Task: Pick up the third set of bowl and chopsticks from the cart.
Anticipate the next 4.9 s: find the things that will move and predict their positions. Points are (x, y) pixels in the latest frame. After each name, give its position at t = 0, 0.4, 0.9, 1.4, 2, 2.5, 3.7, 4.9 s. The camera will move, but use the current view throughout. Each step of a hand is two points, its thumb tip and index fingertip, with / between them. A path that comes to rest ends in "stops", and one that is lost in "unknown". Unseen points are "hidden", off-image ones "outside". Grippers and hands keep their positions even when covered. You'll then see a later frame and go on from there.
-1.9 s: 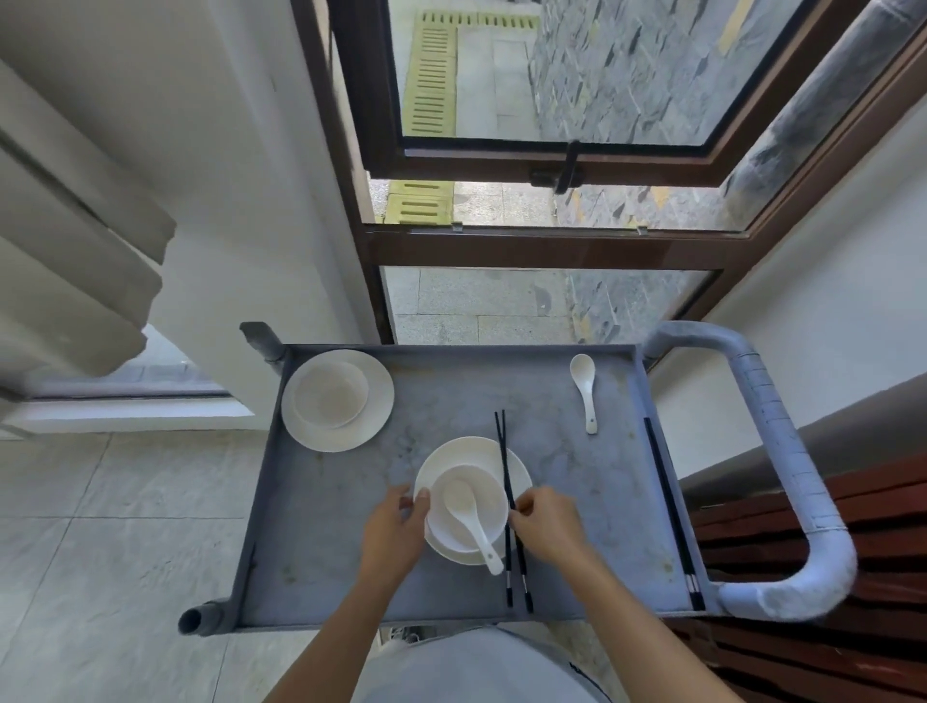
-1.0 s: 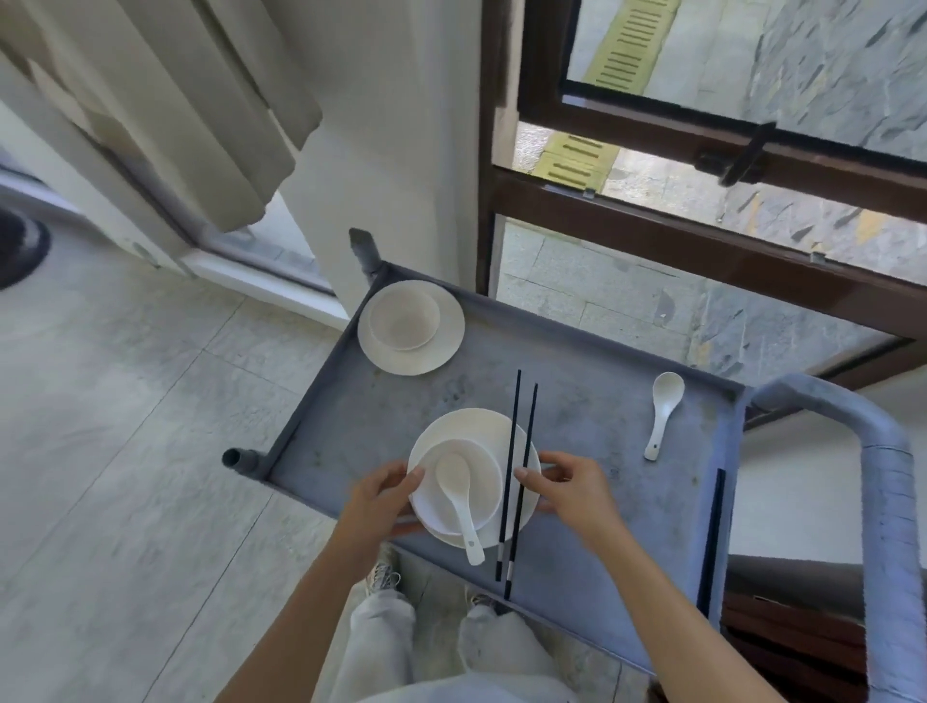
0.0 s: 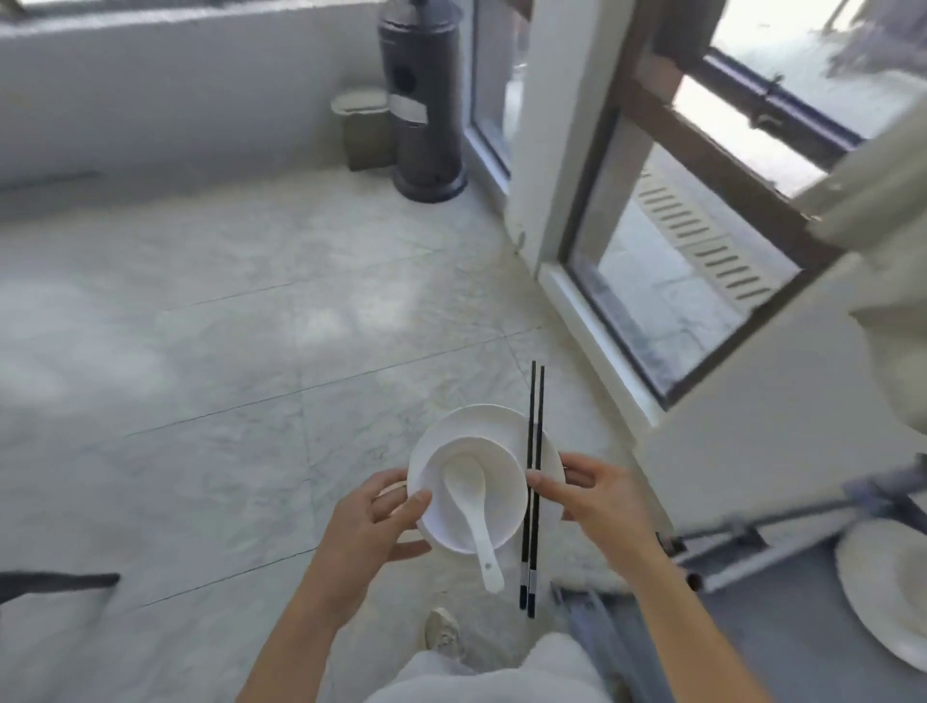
white plate: (485, 475) (332, 376) (220, 230) (77, 165) outside outside outside outside
white bowl: (472, 494) (319, 390) (211, 234) (70, 167) outside outside outside outside
white soup spoon: (472, 510) (320, 403) (214, 241) (71, 171) outside outside outside outside
pair of black chopsticks: (533, 488) (380, 381) (265, 239) (128, 176) outside outside outside outside
left hand: (431, 492)/(426, 472) (282, 386)/(284, 394) (203, 260)/(183, 263) (62, 181)/(47, 197) outside outside outside outside
right hand: (526, 473)/(531, 456) (360, 362)/(369, 356) (239, 211)/(246, 217) (101, 155)/(108, 158) outside outside outside outside

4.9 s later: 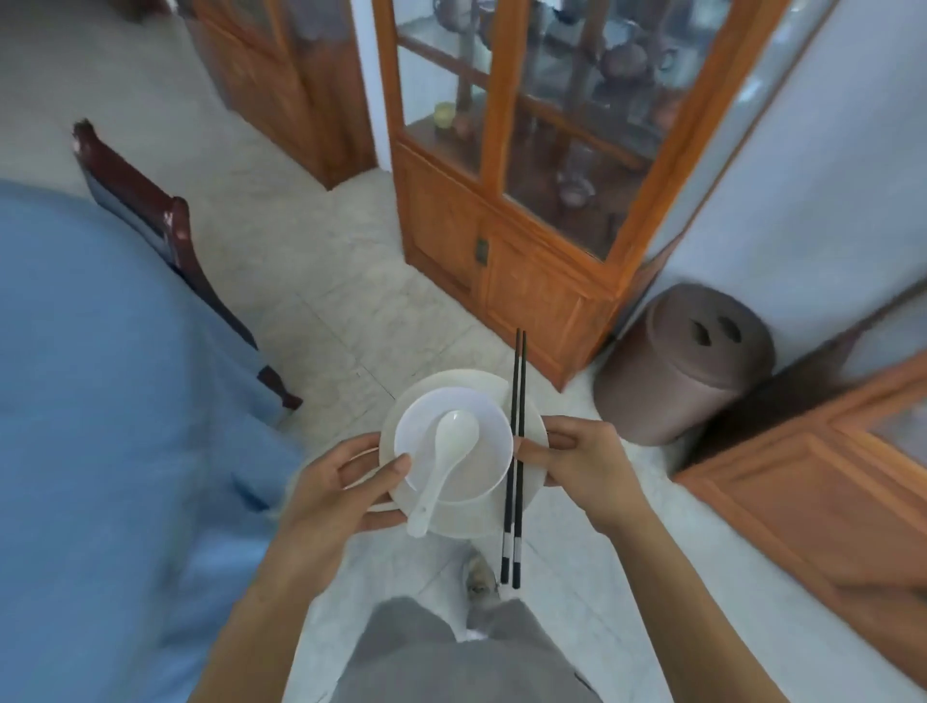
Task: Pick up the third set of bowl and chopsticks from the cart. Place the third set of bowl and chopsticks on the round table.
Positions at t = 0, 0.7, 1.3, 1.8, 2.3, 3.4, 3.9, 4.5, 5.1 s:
white plate: (463, 452) (309, 164) (193, 81) (66, 103) (11, 198) (48, 261) (48, 261) (48, 261) hidden
white bowl: (453, 445) (295, 150) (178, 65) (51, 90) outside (41, 259) (35, 254) (35, 254) hidden
white soup spoon: (445, 462) (295, 163) (184, 76) (65, 100) (18, 197) (54, 263) (53, 263) (53, 263) hidden
pair of black chopsticks: (516, 457) (350, 173) (221, 86) (83, 105) (13, 200) (59, 261) (40, 250) (40, 250) hidden
left hand: (406, 464)/(397, 436) (260, 145)/(259, 161) (158, 63)/(156, 80) (47, 89)/(45, 113) (7, 190)/(3, 202) (43, 261)/(66, 293) (26, 256)/(0, 268) outside outside
right hand: (510, 441)/(513, 433) (335, 149)/(336, 144) (206, 66)/(207, 66) (62, 83)/(58, 91) outside (40, 243)/(34, 246) (8, 214)/(3, 221) outside outside

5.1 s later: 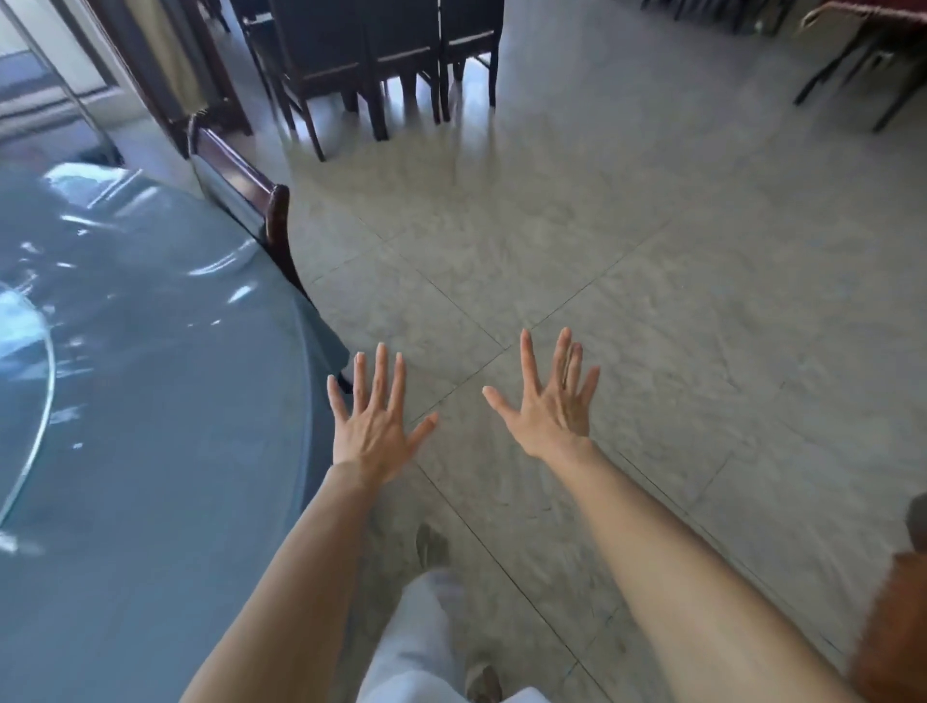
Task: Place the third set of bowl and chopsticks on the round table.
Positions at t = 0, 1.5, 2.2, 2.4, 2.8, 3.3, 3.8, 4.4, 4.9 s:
left hand: (435, 413)/(396, 357) (383, 71)/(353, 56) (286, 4)/outside (257, 3)/outside outside outside outside outside outside
right hand: (490, 384)/(536, 331) (399, 53)/(413, 29) outside outside outside outside outside outside outside

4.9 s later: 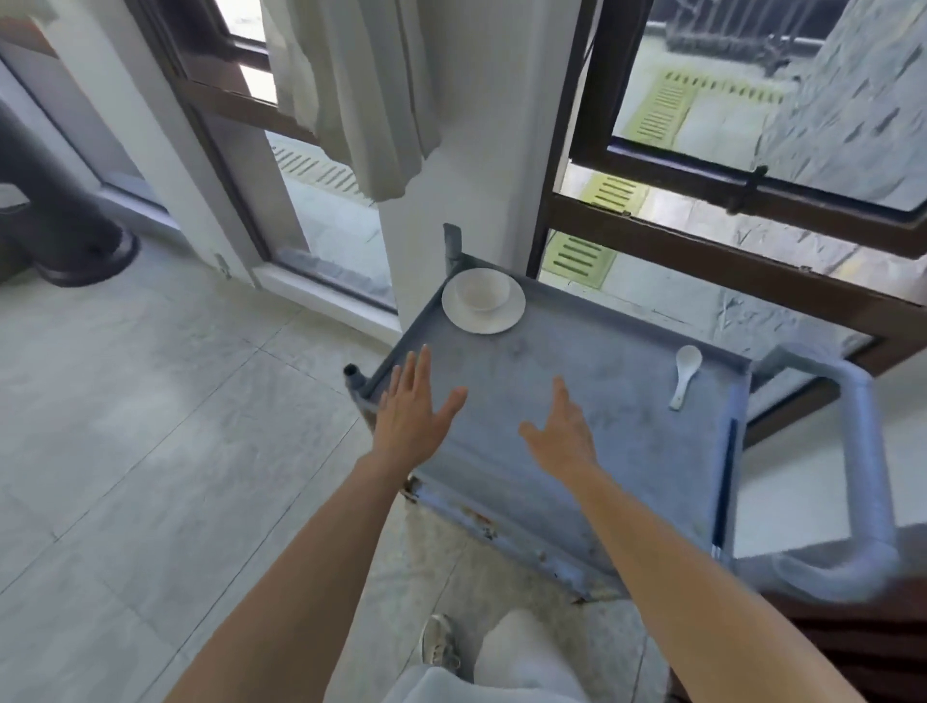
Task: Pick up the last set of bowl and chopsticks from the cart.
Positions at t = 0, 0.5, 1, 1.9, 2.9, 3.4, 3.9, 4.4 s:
white plate: (484, 303) (485, 298) (511, 329) (564, 375) stops
white bowl: (482, 291) (482, 288) (505, 325) (562, 376) stops
white soup spoon: (685, 373) (685, 373) (685, 373) (630, 369) (561, 383) stops
pair of black chopsticks: (726, 488) (726, 488) (726, 488) (726, 488) (727, 479) (715, 475) (651, 455) (591, 421)
left hand: (465, 388)/(422, 347) (472, 290)/(445, 290) (498, 318)/(479, 302) (562, 399)/(545, 349) (522, 373)/(546, 337) (677, 442)/(667, 438) (659, 451)/(648, 437) (590, 349)/(593, 343)
right hand: (525, 423)/(558, 380) (516, 322)/(520, 335) (535, 357)/(533, 369) (634, 380)/(632, 389) (697, 476)/(724, 479) (704, 483)/(727, 478) (665, 464)/(669, 477) (602, 404)/(601, 422)

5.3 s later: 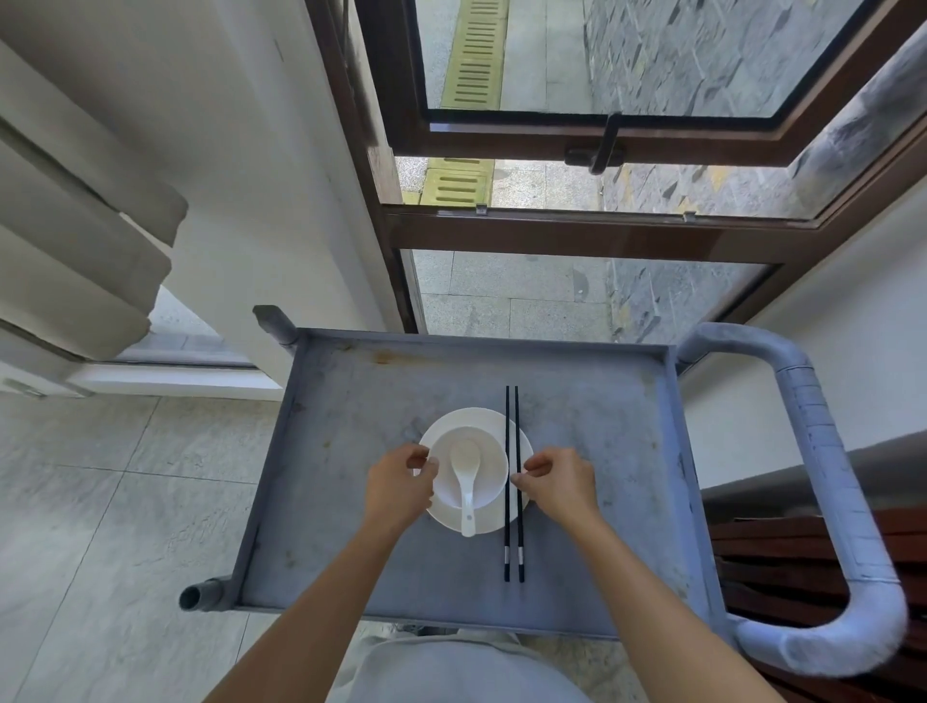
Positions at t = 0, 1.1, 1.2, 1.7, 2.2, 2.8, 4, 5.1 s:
white plate: (475, 471) (477, 463) (475, 460) (462, 487) (566, 678) outside hidden hidden
white bowl: (468, 468) (466, 454) (464, 451) (451, 480) (561, 667) outside hidden hidden
white soup spoon: (466, 480) (464, 468) (462, 464) (448, 490) (548, 670) outside hidden hidden
pair of black chopsticks: (514, 483) (517, 475) (514, 473) (492, 526) outside outside hidden hidden
left hand: (430, 460)/(430, 456) (428, 454)/(430, 455) (426, 450)/(427, 449) (412, 466)/(414, 455) (519, 605)/(524, 592) outside unknown
right hand: (514, 475)/(526, 470) (506, 467)/(521, 464) (504, 466)/(521, 462) (501, 508)/(518, 499) outside outside unknown

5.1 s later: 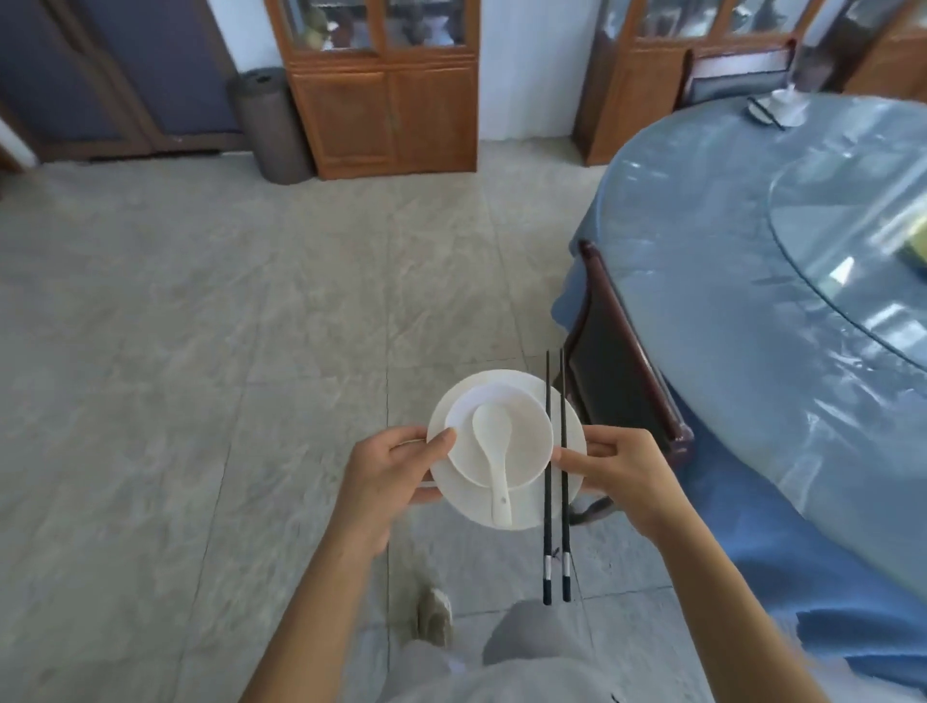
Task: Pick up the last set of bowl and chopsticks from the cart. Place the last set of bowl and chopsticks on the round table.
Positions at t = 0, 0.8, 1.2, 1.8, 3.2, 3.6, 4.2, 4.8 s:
white plate: (507, 449) (689, 246) (721, 276) (709, 297) (715, 289) stops
white bowl: (498, 436) (687, 234) (723, 269) (711, 292) stops
white soup spoon: (495, 454) (677, 241) (714, 270) (703, 292) (720, 288) stops
pair of black chopsticks: (556, 474) (711, 271) (729, 297) (713, 326) (719, 317) stops
left hand: (451, 432)/(444, 431) (669, 203)/(661, 215) (717, 242)/(711, 250) (703, 268)/(702, 272) (692, 300)/(754, 280) (686, 297)/(755, 284) (681, 283)/(754, 290) (684, 280)/(757, 290)
right hand: (553, 450)/(553, 435) (717, 262)/(720, 266) (733, 295)/(735, 305) (724, 315)/(737, 329) (723, 323)/(726, 318) stops

